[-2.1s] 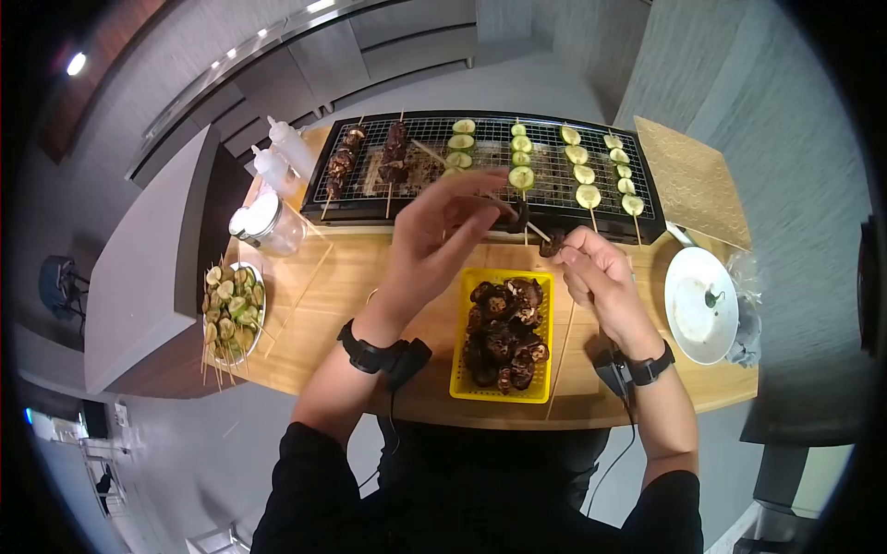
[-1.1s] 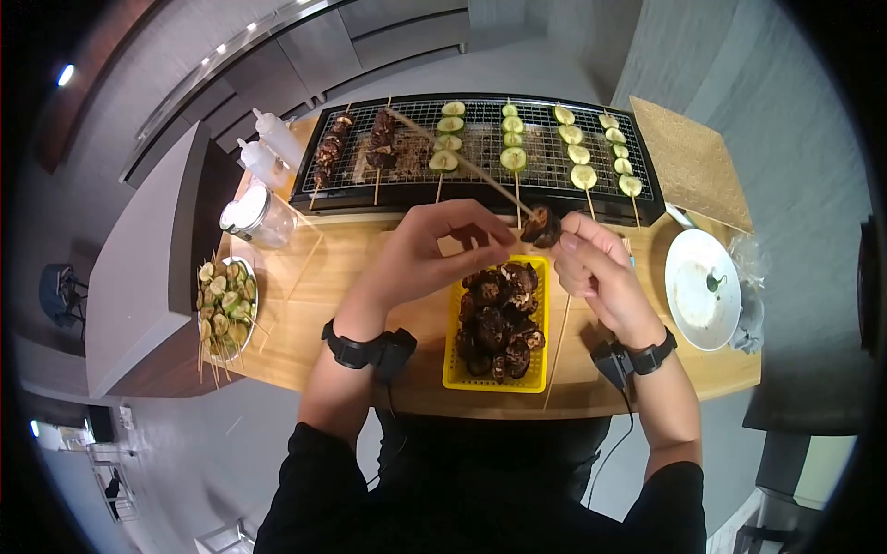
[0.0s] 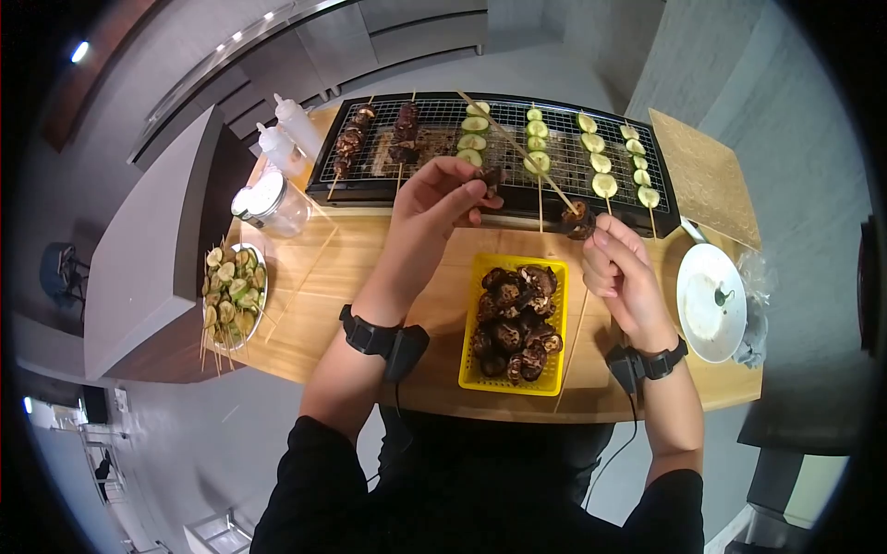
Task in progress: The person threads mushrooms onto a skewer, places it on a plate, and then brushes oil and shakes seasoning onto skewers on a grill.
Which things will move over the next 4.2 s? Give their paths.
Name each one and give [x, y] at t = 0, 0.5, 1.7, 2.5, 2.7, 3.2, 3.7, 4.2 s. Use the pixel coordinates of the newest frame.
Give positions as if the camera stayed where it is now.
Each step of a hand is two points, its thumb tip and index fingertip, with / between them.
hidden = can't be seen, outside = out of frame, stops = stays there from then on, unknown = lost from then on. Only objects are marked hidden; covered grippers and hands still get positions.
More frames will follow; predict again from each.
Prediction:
wooden skewer with mushrooms: [538, 170] hidden [516, 188] [515, 188] [515, 188] [516, 192] [526, 207] [524, 183]
brown mushroom: [575, 217] hidden [563, 224] [560, 223] [560, 223] [557, 221] [555, 227] [567, 220]
brown mushroom: [486, 180] [463, 160] [432, 142] [433, 148] [437, 150] [436, 150] [508, 200] [548, 211]
left hand: [474, 187]/[475, 174] [458, 176]/[452, 153] [422, 160]/[434, 151] [435, 166]/[430, 139] [439, 169]/[434, 137] [418, 158]/[433, 142] [499, 212]/[505, 189] [533, 259]/[533, 218]

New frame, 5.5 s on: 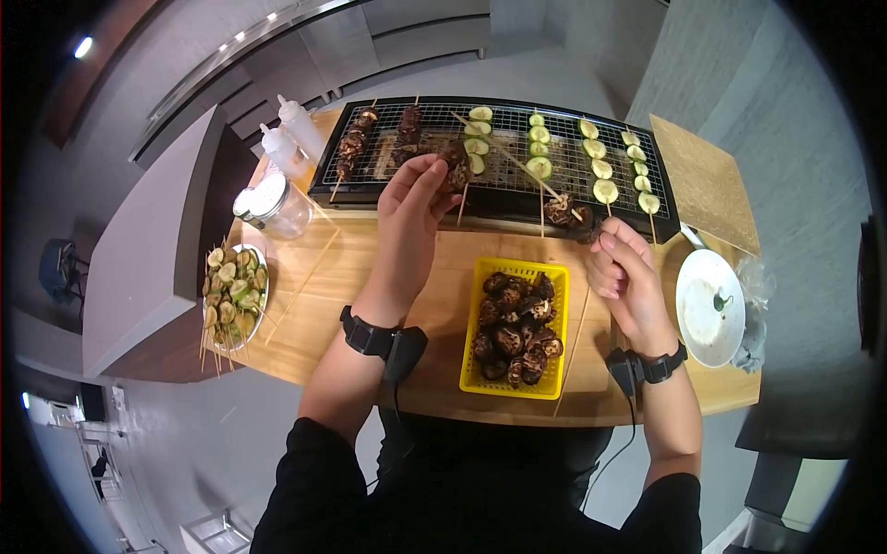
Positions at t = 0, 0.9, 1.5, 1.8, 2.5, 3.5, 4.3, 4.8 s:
wooden skewer with mushrooms: [535, 179] [525, 198] [528, 202] [531, 206] [539, 182] [552, 187] [534, 193] [527, 201]
brown mushroom: [560, 211] [549, 222] [543, 221] [547, 216] [558, 206] [571, 206] [558, 216] [549, 222]
brown mushroom: [453, 169] [444, 151] [502, 183] [528, 206] [542, 192] [554, 194] [542, 206] [535, 209]
brown mushroom: hidden hidden hidden hidden [532, 310] [468, 161] [441, 153] [432, 152]
left hand: [435, 169]/[441, 160] [433, 168]/[432, 152] [494, 203]/[493, 182] [514, 225]/[513, 206] [524, 322]/[537, 298] [461, 178]/[461, 145] [427, 164]/[432, 138] [423, 163]/[423, 135]

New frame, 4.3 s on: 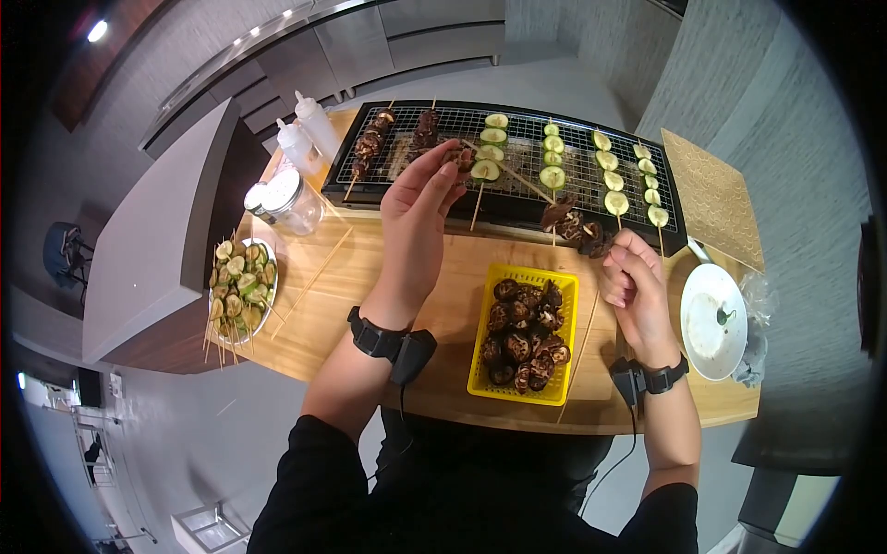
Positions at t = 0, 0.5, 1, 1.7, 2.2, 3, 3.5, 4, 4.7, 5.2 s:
wooden skewer with mushrooms: [549, 202] [542, 210] [540, 211] [539, 211] [542, 208] [537, 217] [541, 225] [568, 188] [577, 177] [568, 183]
brown mushroom: [571, 226] [562, 230] [560, 231] [558, 231] [564, 229] [555, 234] [554, 237] hidden hidden hidden
brown mushroom: [460, 158] [452, 157] [453, 156] [459, 158] [467, 163] [525, 210] [537, 224] [571, 191] [580, 182] [573, 189]
brown mushroom: hidden hidden hidden hidden hidden hidden hidden hidden [557, 339] [493, 181]
left hand: [447, 168]/[452, 143] [442, 166]/[443, 139] [443, 168]/[442, 142] [438, 165]/[444, 141] [448, 168]/[443, 134] [514, 214]/[506, 163] [523, 226]/[518, 181] [549, 306]/[554, 289] [561, 352]/[566, 338] [490, 193]/[487, 174]
right hand: [616, 248]/[615, 261] [610, 251]/[610, 263] [607, 251]/[605, 264] [605, 250]/[600, 263] [609, 249]/[606, 261] [604, 253]/[602, 267] [603, 255]/[601, 268] [629, 240]/[626, 255] stops

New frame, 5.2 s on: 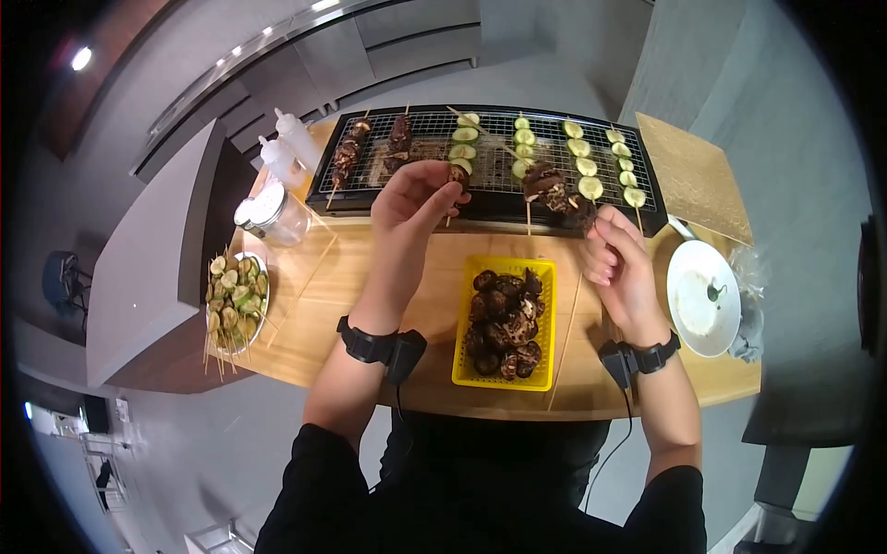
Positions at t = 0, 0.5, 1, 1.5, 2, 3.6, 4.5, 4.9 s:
wooden skewer with mushrooms: [532, 170] [507, 195] [503, 201] [503, 203] [502, 203] [522, 179] stops
brown mushroom: [538, 176] [514, 200] [507, 205] [505, 205] [504, 205] hidden hidden hidden
brown mushroom: [457, 176] [424, 165] [416, 162] [414, 162] [431, 168] [514, 173] stops
brown mushroom: hidden hidden hidden hidden hidden [521, 318] [466, 194] [446, 179]
left hand: [455, 188]/[452, 170] [422, 178]/[417, 160] [415, 178]/[408, 159] [414, 178]/[407, 159] [422, 178]/[403, 147] [519, 335]/[525, 314] [467, 196]/[464, 180] [443, 184]/[434, 168]
right hand: [602, 222]/[599, 234] [584, 232]/[583, 245] [577, 234]/[574, 249] [574, 235]/[572, 248] [575, 235]/[574, 249] [597, 227]/[595, 241] unknown

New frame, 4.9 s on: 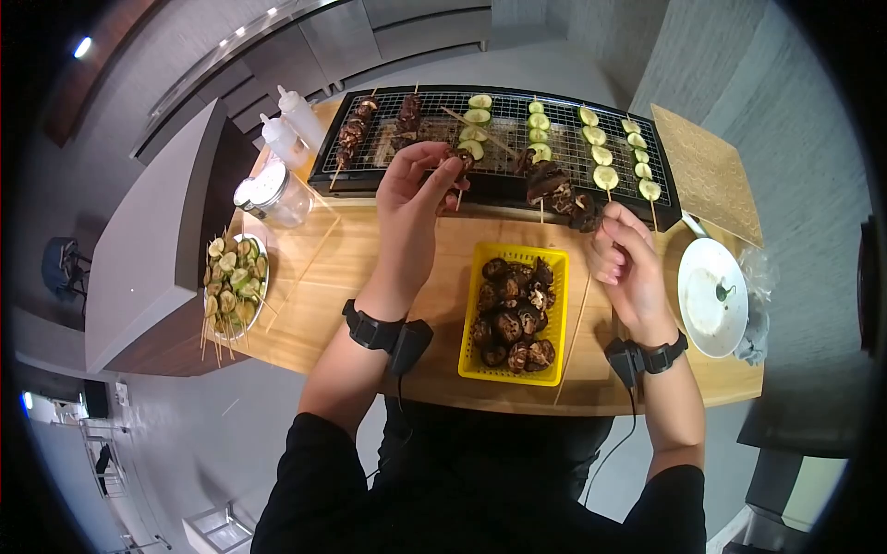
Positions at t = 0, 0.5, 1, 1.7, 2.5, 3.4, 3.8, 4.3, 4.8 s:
wooden skewer with mushrooms: [534, 168] [526, 183] [525, 184] [523, 185] [520, 184] [524, 179] [561, 143] [748, 269] [735, 303]
brown mushroom: [525, 162] [513, 174] [512, 175] [511, 175] [507, 173] [517, 170] hidden hidden hidden
brown mushroom: [459, 161] [440, 145] [437, 146] [438, 146] [489, 170] [500, 164] [534, 127] [740, 237] [729, 277]
left hand: [455, 166]/[446, 149] [425, 155]/[426, 135] [421, 155]/[420, 135] [425, 158]/[422, 134] [480, 188]/[477, 158] [478, 184]/[476, 162] [474, 175]/[479, 175] [488, 188]/[493, 196] [480, 184]/[483, 191]
right hand: [609, 221]/[607, 234] [600, 224]/[600, 237] [599, 224]/[598, 238] [595, 222]/[593, 236] [593, 223]/[588, 237] [594, 221]/[587, 233] [637, 205]/[625, 217] [757, 322]/[749, 325] [741, 347]/[741, 347]

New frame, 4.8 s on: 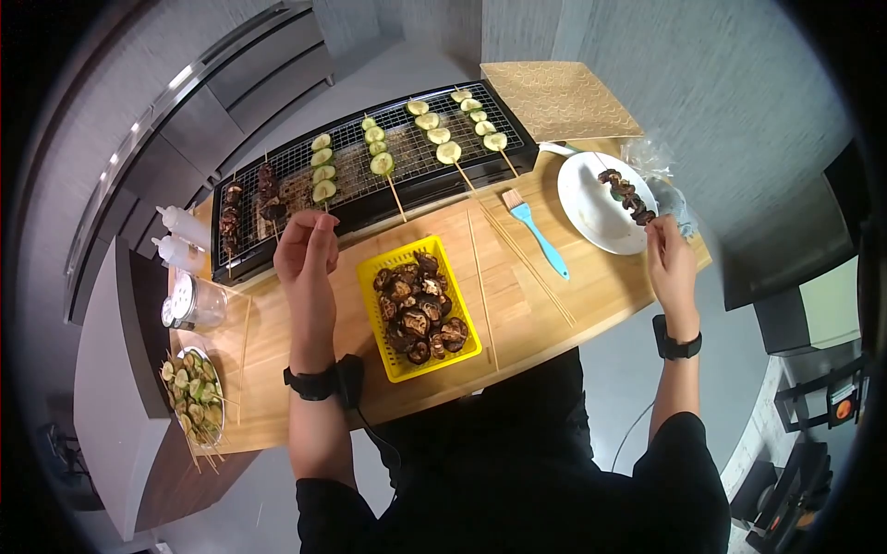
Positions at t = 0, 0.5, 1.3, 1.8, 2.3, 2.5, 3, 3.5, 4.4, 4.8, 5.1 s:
wooden skewer with mushrooms: [626, 195] [608, 200] [610, 199] [615, 199] [605, 197] stops
bare wooden skewer: [528, 263] [528, 263] [528, 263] [528, 263] [528, 263] [528, 263] [524, 261] [534, 212] [398, 192] [393, 200] [393, 201]
brown mushroom: [610, 176] [592, 182] [594, 178] [605, 177] [597, 176] stops
brown mushroom: hidden hidden hidden hidden hidden [402, 288] [401, 291] [350, 233] [304, 205] [293, 209] [293, 209]
left hand: [325, 219]/[331, 222] [336, 222]/[341, 228] [336, 219]/[344, 227] [336, 222]/[343, 228] [402, 271]/[399, 259] [406, 299]/[399, 279] [402, 306]/[400, 287] [355, 236]/[350, 225] [297, 216]/[300, 194] [277, 219]/[296, 196] [278, 219]/[296, 196]
right hand: [654, 230]/[654, 230] [639, 234]/[642, 233] [634, 233]/[638, 232] [639, 234]/[643, 232] [564, 267]/[571, 261] [551, 291]/[561, 285] [549, 287]/[560, 288] [553, 253]/[561, 254] [460, 195]/[458, 210] [459, 202]/[456, 212] [458, 202]/[454, 213]

